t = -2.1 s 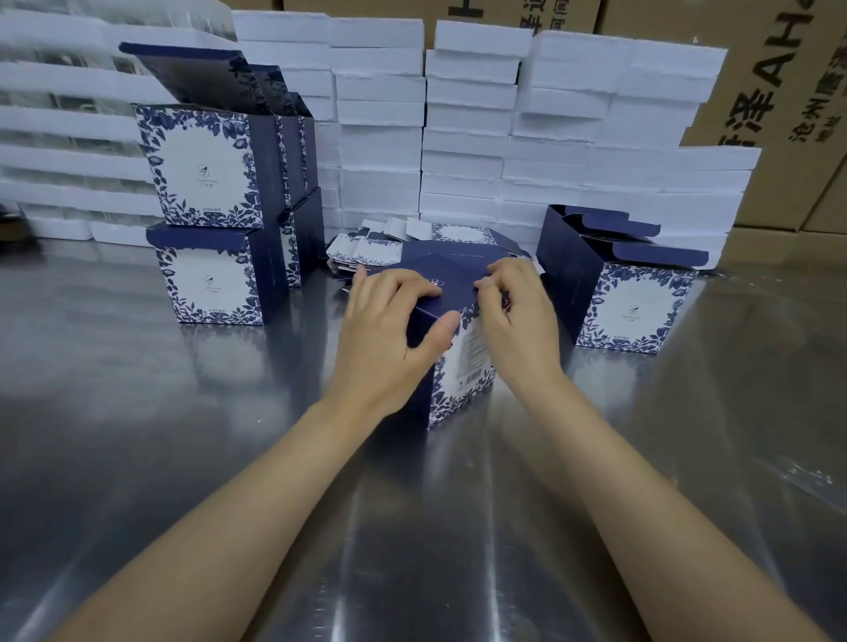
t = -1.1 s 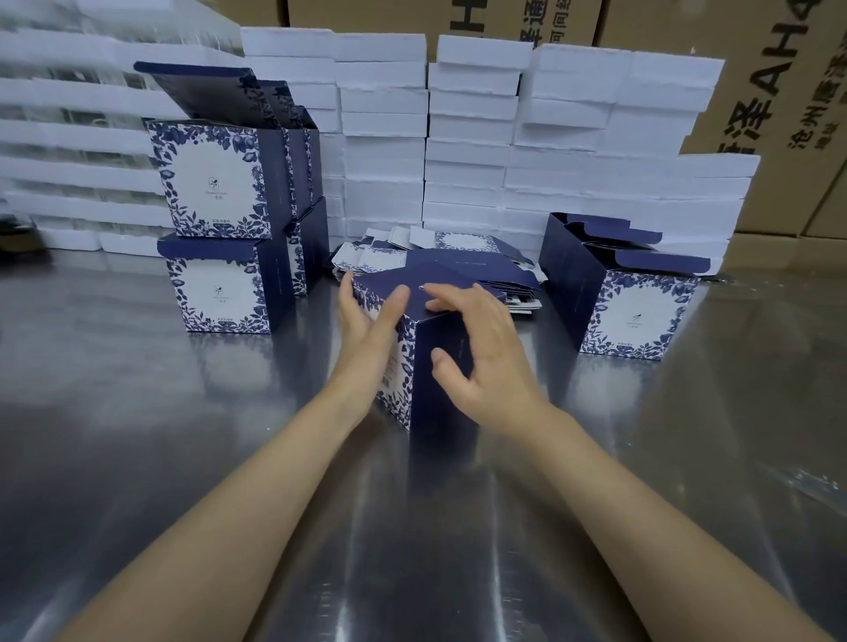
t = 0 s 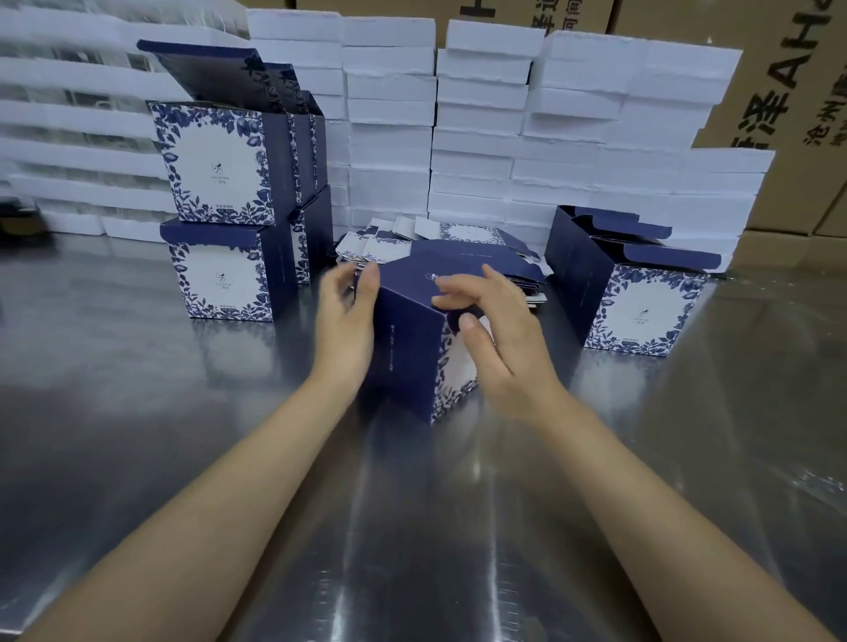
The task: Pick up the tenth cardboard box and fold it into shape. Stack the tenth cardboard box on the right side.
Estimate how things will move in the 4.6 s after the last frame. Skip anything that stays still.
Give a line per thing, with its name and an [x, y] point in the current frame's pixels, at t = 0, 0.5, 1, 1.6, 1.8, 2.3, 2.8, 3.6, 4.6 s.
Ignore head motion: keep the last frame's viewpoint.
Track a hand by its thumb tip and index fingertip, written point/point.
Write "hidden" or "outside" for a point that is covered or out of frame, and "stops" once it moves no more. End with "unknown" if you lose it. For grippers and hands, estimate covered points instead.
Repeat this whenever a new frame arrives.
navy floral cardboard box: [421, 338] [431, 333] [435, 334] [440, 331] [441, 330] [442, 323] [518, 222] [603, 178] [602, 168]
left hand: [373, 265]/[368, 265] [415, 282]/[412, 252] [418, 285]/[422, 251] [427, 284]/[426, 284] [422, 290]/[424, 285] [417, 295]/[415, 274] [485, 247]/[474, 194] [585, 167]/[569, 133] [402, 318]/[422, 315]
right hand: [466, 311]/[442, 281] [462, 340]/[439, 280] [502, 330]/[474, 269] [475, 303]/[466, 275] [488, 304]/[476, 277] [493, 303]/[480, 279] [560, 257]/[558, 224] [642, 159]/[636, 137] [424, 324]/[419, 332]

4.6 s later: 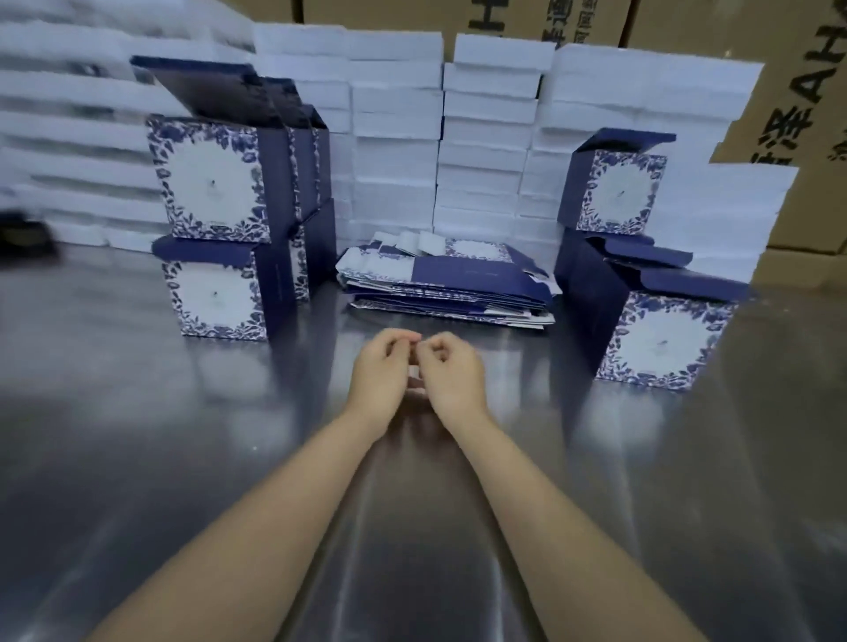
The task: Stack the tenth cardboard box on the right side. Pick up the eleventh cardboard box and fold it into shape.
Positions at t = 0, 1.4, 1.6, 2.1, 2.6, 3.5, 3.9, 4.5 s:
navy floral cardboard box: [447, 269] [488, 186] [529, 190] [446, 280] [438, 373] [427, 380] [425, 397] [423, 397]
left hand: [398, 346]/[419, 343] [412, 351]/[426, 348] [377, 321]/[379, 311] [378, 322]/[407, 337] [382, 342]/[370, 301] [413, 383]/[382, 350] [423, 385]/[419, 358] [429, 389]/[425, 360]
right hand: [420, 352]/[414, 362] [529, 205]/[512, 172] [613, 124]/[607, 92] [513, 221]/[514, 199] [429, 364]/[436, 350] [456, 370]/[501, 350] [451, 384]/[491, 366] [437, 383]/[475, 358]

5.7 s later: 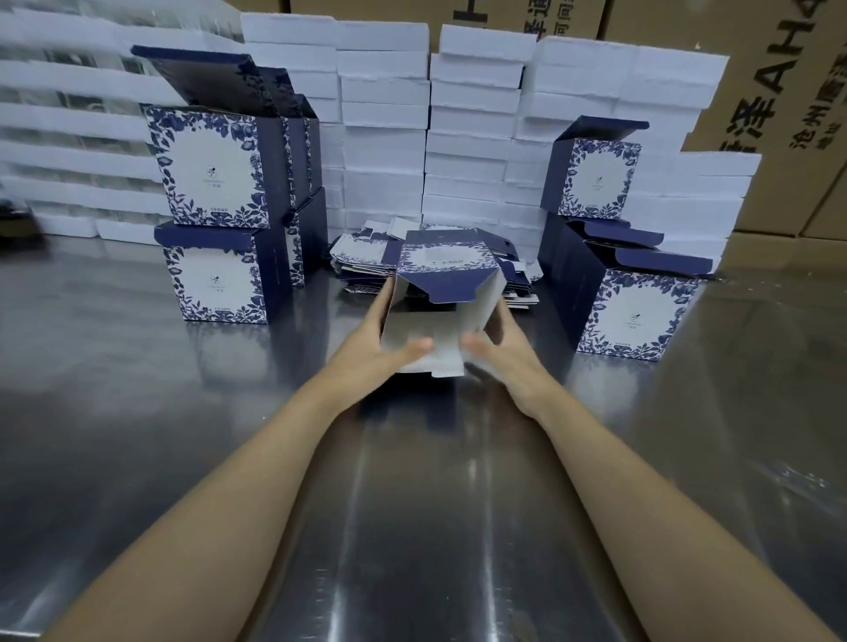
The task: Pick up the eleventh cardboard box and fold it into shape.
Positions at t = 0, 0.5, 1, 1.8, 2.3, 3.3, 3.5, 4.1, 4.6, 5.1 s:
navy floral cardboard box: [443, 302] [429, 293] [394, 296] [427, 289] [437, 302] [456, 300] [458, 300] [461, 302] [470, 304] [472, 306]
left hand: [438, 337]/[406, 275] [359, 286]/[372, 300] [320, 282]/[339, 292] [384, 292]/[386, 296] [394, 316]/[390, 280] [388, 344]/[432, 298] [396, 344]/[435, 298] [411, 346]/[432, 293] [438, 347]/[439, 281] [440, 349]/[441, 281]
right hand: [445, 338]/[470, 283] [507, 300]/[515, 286] [461, 370]/[431, 298] [476, 319]/[464, 289] [503, 318]/[468, 279] [510, 323]/[484, 270] [503, 316]/[495, 274] [482, 304]/[474, 297] [496, 305]/[500, 264] [499, 307]/[514, 260]

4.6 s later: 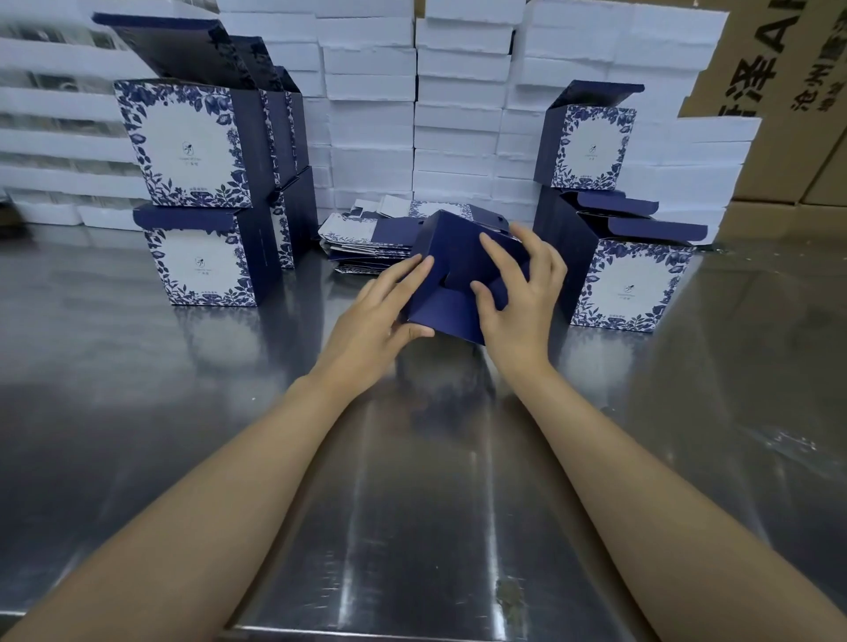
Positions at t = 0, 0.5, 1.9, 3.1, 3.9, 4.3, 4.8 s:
navy floral cardboard box: [459, 278] [461, 280] [432, 296] [425, 302] [414, 316] [416, 320] [423, 331]
left hand: [428, 324]/[427, 255] [430, 325]/[428, 255] [396, 293]/[350, 256] [395, 267]/[381, 237] [354, 246]/[357, 278] [346, 235]/[364, 277] [374, 261]/[359, 224]
right hand: [486, 279]/[488, 236] [489, 281]/[502, 231] [449, 293]/[501, 245] [455, 280]/[469, 254] [461, 264]/[463, 285] [467, 260]/[454, 284] [466, 266]/[475, 227]

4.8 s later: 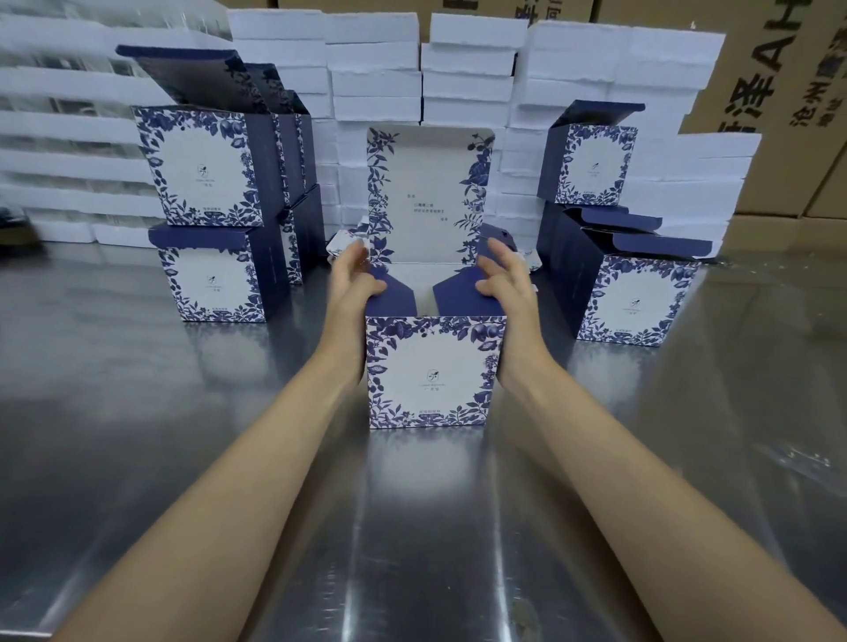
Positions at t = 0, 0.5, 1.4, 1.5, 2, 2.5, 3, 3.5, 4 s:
navy floral cardboard box: [431, 347] [434, 355] [442, 340] [441, 340] [431, 328] [432, 330] [432, 330] [430, 329] [423, 328]
left hand: [384, 278]/[368, 242] [376, 276]/[385, 260] [395, 273]/[407, 249] [390, 278]/[404, 251] [377, 263]/[411, 269] [414, 258]/[413, 255] [417, 265]/[420, 266] [435, 273]/[436, 265] [423, 271]/[424, 265]
right hand: [473, 283]/[482, 245] [480, 277]/[478, 261] [492, 263]/[472, 253] [494, 266]/[477, 253] [473, 285]/[458, 276] [473, 264]/[472, 256] [466, 266]/[462, 259] [450, 272]/[445, 275] [465, 274]/[456, 270]

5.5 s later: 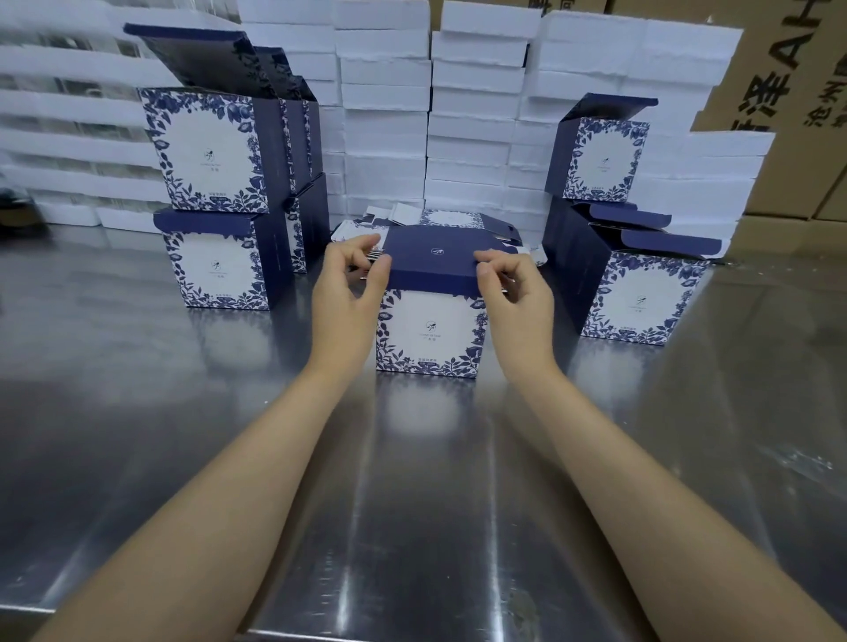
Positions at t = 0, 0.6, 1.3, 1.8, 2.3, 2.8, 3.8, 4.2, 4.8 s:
navy floral cardboard box: [433, 307] [439, 318] [435, 321] [442, 323] [443, 319] [444, 313] [418, 317] [421, 323] [432, 325]
left hand: [382, 260]/[376, 269] [412, 248]/[420, 245] [415, 247]/[425, 242] [439, 258]/[441, 261] [398, 239]/[412, 225] [385, 265]/[407, 264] [384, 254]/[403, 254] [379, 262]/[395, 247] [392, 246]/[418, 252]
right hand: [480, 268]/[481, 277] [483, 249]/[475, 259] [482, 250]/[478, 262] [476, 258]/[470, 266] [487, 246]/[485, 239] [508, 269]/[475, 265] [433, 306]/[444, 281] [478, 268]/[446, 285] [456, 275]/[477, 295]

